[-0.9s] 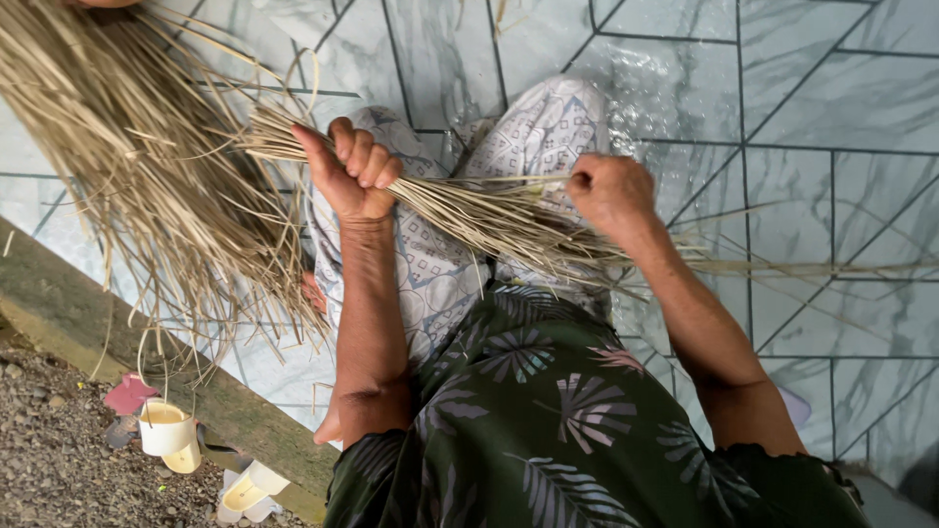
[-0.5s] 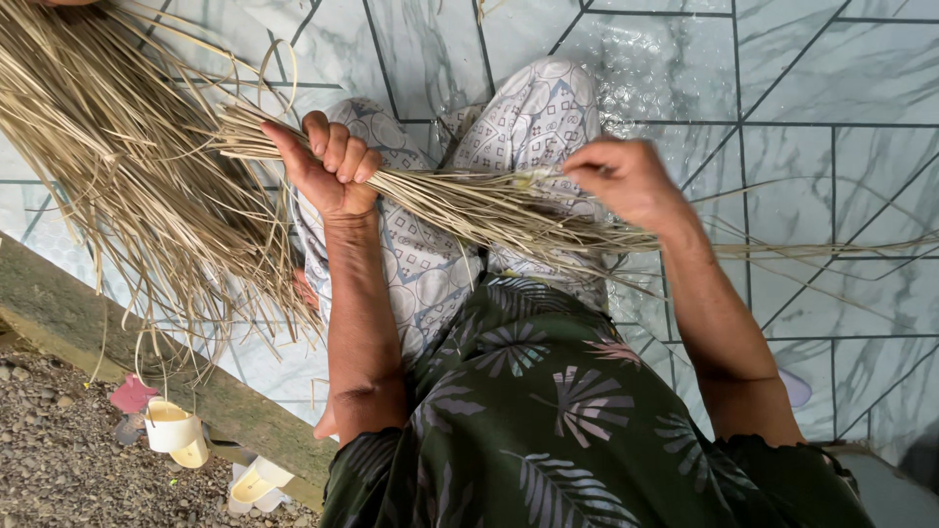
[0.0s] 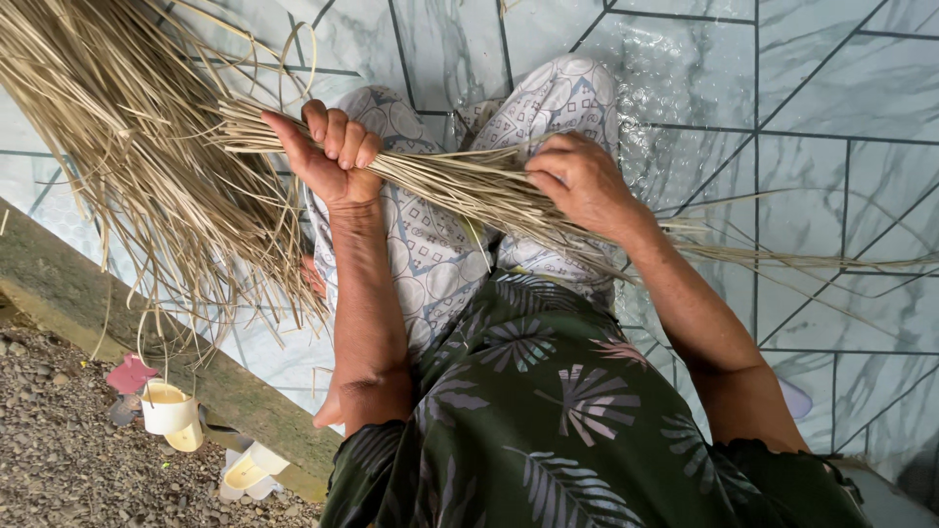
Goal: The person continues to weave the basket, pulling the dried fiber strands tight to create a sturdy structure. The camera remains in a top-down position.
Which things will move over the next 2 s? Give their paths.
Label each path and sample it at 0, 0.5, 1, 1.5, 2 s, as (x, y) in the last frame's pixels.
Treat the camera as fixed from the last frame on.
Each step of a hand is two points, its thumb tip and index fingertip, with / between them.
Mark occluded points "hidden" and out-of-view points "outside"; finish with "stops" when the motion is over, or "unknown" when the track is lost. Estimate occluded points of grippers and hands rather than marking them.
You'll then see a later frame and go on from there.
right hand: (529, 181)/(529, 177) (581, 137)/(577, 126) (459, 177)/(460, 173) (450, 167)/(446, 174) (432, 165)/(432, 162)

